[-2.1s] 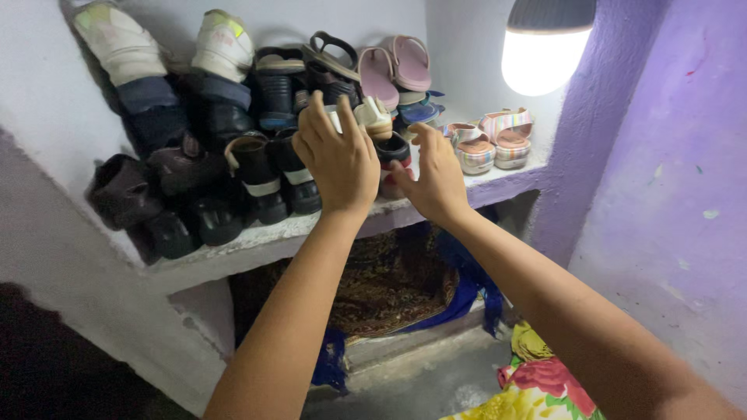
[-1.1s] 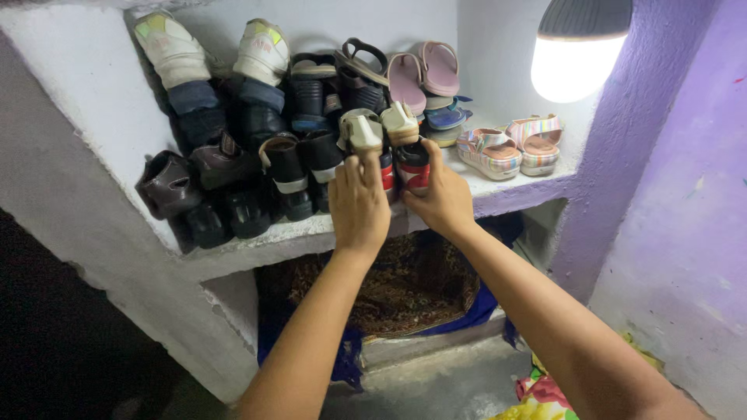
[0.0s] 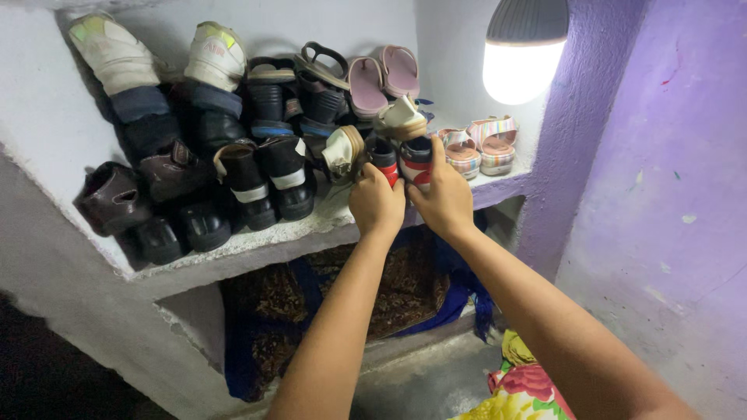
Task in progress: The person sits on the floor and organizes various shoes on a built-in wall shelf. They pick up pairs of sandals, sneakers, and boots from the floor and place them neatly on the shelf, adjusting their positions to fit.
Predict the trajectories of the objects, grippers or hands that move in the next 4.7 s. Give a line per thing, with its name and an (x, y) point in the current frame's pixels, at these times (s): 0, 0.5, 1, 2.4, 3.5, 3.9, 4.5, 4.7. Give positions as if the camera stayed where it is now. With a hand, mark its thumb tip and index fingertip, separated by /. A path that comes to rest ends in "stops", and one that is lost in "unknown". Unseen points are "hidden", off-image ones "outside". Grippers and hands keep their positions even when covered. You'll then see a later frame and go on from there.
red and white sneaker: (383, 163) (381, 179) stops
cream sandal: (343, 153) (334, 171) (337, 178) (379, 130) (367, 134) stops
cream sandal: (403, 119) (402, 121) (383, 120) (415, 122) (406, 127) stops
black sandal with white strap: (242, 171) (242, 171) (242, 171) (242, 171) (231, 180) (236, 178) (272, 168) (274, 168)
black sandal with white strap: (284, 162) (284, 162) (284, 162) (284, 162) (276, 169) (280, 169) (313, 159) (314, 160)
small black shoe: (258, 213) (258, 213) (258, 213) (258, 213) (247, 216) (251, 215) (286, 204) (287, 206)
small black shoe: (295, 203) (295, 203) (295, 203) (295, 203) (286, 207) (287, 208) (318, 199) (319, 201)
left hand: (400, 179)/(374, 175) (357, 174)/(323, 179) (345, 175)/(324, 169) (400, 146)/(351, 101) (270, 212)/(235, 218) (269, 209)/(235, 196) (300, 201)/(270, 189) (298, 212)/(274, 202)
right hand: (407, 188)/(439, 135) (407, 147)/(430, 92) (372, 143)/(389, 109) (411, 156)/(434, 123) (278, 226)/(310, 208) (282, 227)/(309, 212) (307, 216)/(332, 203) (311, 218)/(337, 195)

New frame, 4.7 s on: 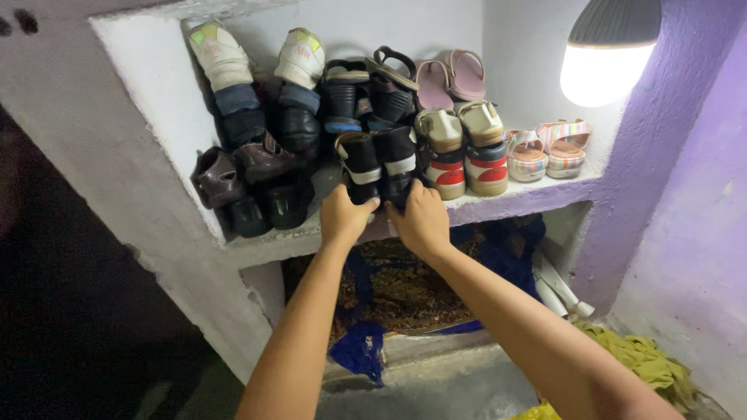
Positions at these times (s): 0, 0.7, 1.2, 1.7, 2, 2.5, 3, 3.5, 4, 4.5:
brown buckle shoe: (217, 176) (217, 176) (210, 166) (220, 164) (243, 164) (259, 169) (248, 172) (226, 194) (272, 158) (264, 165)
brown buckle shoe: (268, 157) (268, 157) (254, 153) (262, 152) (281, 154) (298, 159) (286, 151) (286, 138) (295, 142) (298, 160)
black leather shoe: (247, 216) (234, 209) (220, 206) (231, 203) (254, 202) (271, 207) (276, 215) stops
black leather shoe: (287, 203) (276, 201) (266, 192) (274, 194) (289, 196) (305, 200) (309, 205) (312, 210) stops
left hand: (375, 200)/(352, 189) (249, 218)/(215, 209) (248, 197)/(185, 163) (252, 203)/(200, 156) (267, 206)/(223, 154) (287, 212)/(241, 160) (265, 185)/(208, 162) (240, 178)/(210, 186) (286, 188)/(240, 139) (260, 181)/(228, 151)
right hand: (388, 205)/(413, 185) (279, 221)/(289, 180) (255, 206)/(263, 143) (269, 211)/(276, 150) (284, 211)/(296, 153) (295, 215)/(322, 163) (279, 186)/(261, 140) (268, 176)/(278, 155) (299, 190)/(286, 155) (301, 178)/(299, 151)

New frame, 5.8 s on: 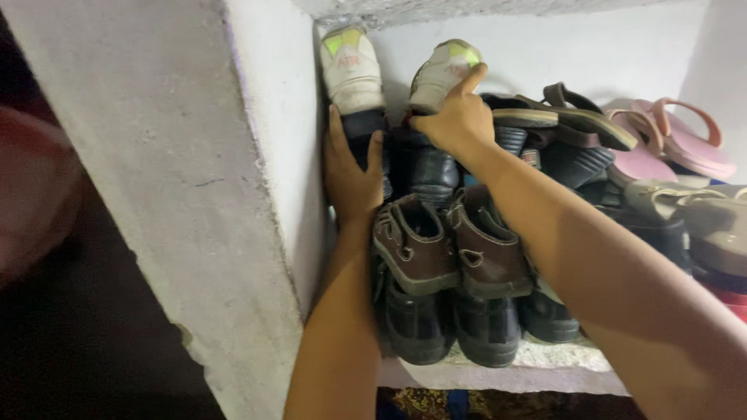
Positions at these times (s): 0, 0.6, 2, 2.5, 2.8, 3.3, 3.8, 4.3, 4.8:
white sneaker with neon patches: (444, 75) (409, 76) (406, 72) (404, 76) (414, 83) stops
left hand: (377, 134)/(329, 105) (380, 139)/(331, 111) (372, 145)/(328, 114) (365, 145)/(326, 113) (349, 146)/(326, 117) (360, 151)/(345, 118) (536, 162)/(526, 108) (517, 179)/(467, 124) (511, 167)/(469, 126)
right hand: (408, 124)/(487, 61) (402, 142)/(435, 67) (410, 116)/(455, 111) (419, 113)/(442, 93) (428, 108)/(438, 107) (591, 142)/(595, 121) (577, 187)/(573, 127) (546, 182)/(585, 134) (568, 171)/(595, 116)

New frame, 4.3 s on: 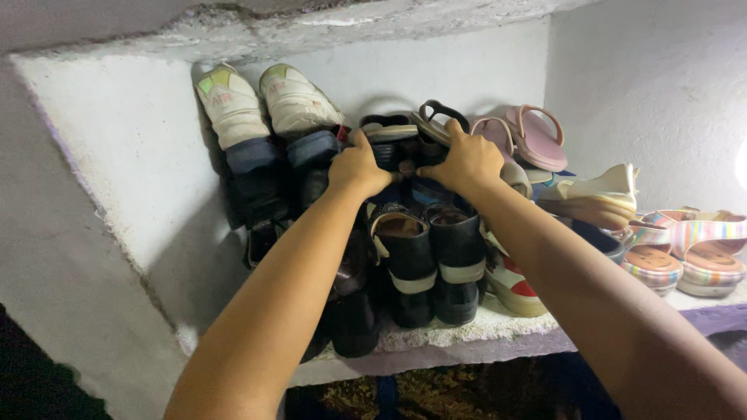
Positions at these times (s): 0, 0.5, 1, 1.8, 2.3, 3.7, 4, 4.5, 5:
cream sandal: (511, 182) (511, 182) (511, 182) (511, 182) (511, 182) (541, 208) (534, 202) (530, 217) (530, 217)
brown buckle shoe: (264, 243) (264, 243) (264, 243) (264, 243) (264, 243) (264, 243) (264, 243) (264, 243) (246, 253)
left hand: (400, 175)/(354, 130) (391, 165)/(353, 131) (390, 165)/(358, 143) (395, 186)/(365, 139) (379, 182)/(365, 146) (538, 224)/(542, 190) (534, 233)/(554, 182) (484, 166)/(488, 138) (325, 220)/(308, 216)
right hand: (422, 176)/(451, 132) (439, 164)/(453, 116) (430, 204)/(449, 108) (448, 188)/(423, 118) (456, 165)/(442, 121) (577, 224)/(604, 167) (574, 247)/(599, 171) (556, 196)/(604, 111) (397, 248)/(413, 210)

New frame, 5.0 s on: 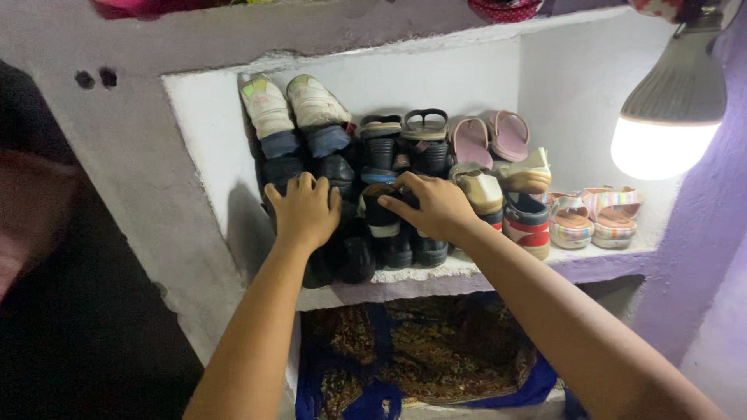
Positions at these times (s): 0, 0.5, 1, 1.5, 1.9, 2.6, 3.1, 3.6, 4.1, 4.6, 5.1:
brown buckle shoe: (280, 210) (264, 226) (267, 230) (258, 228) (251, 226) (309, 211) (315, 208) (318, 215) stops
left hand: (335, 191)/(323, 189) (328, 188)/(313, 201) (358, 200)/(351, 204) (308, 195)/(290, 182) (290, 218)/(274, 197) (344, 214)/(342, 195) (348, 159)/(342, 163) (487, 140)/(493, 134) (470, 142)/(477, 136) (274, 132)/(273, 110) (287, 166)/(290, 153)
right hand: (384, 205)/(397, 182) (385, 205)/(398, 187) (389, 200)/(397, 182) (388, 210)/(399, 185) (389, 211)/(395, 184) (388, 211)/(396, 185) (397, 198)/(403, 173) (501, 131)/(515, 115) (496, 151)/(491, 142) (358, 150)/(366, 116) (359, 136)/(365, 131)

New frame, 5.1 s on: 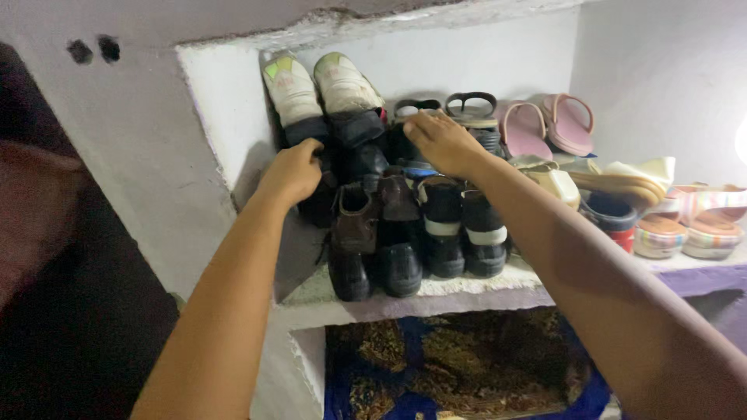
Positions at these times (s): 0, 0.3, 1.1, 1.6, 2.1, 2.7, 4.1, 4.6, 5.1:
cream sandal: (624, 181) (624, 181) (606, 174) (605, 173) (605, 173) (605, 173) (605, 173) (605, 173) hidden
left hand: (317, 161)/(319, 146) (399, 170)/(389, 169) (528, 197)/(534, 168) (601, 220)/(612, 201) (652, 295)/(672, 262) (515, 281)/(544, 263) (369, 269)/(328, 248) (360, 146)/(329, 123) (427, 152)/(434, 102)
right hand: (402, 126)/(406, 119) (449, 152)/(458, 158) (598, 198)/(615, 160) (638, 228)/(684, 184) (725, 262)/(739, 223) (706, 250)/(737, 218) (583, 247)/(645, 208) (520, 120)/(549, 75) (486, 165)/(480, 117)

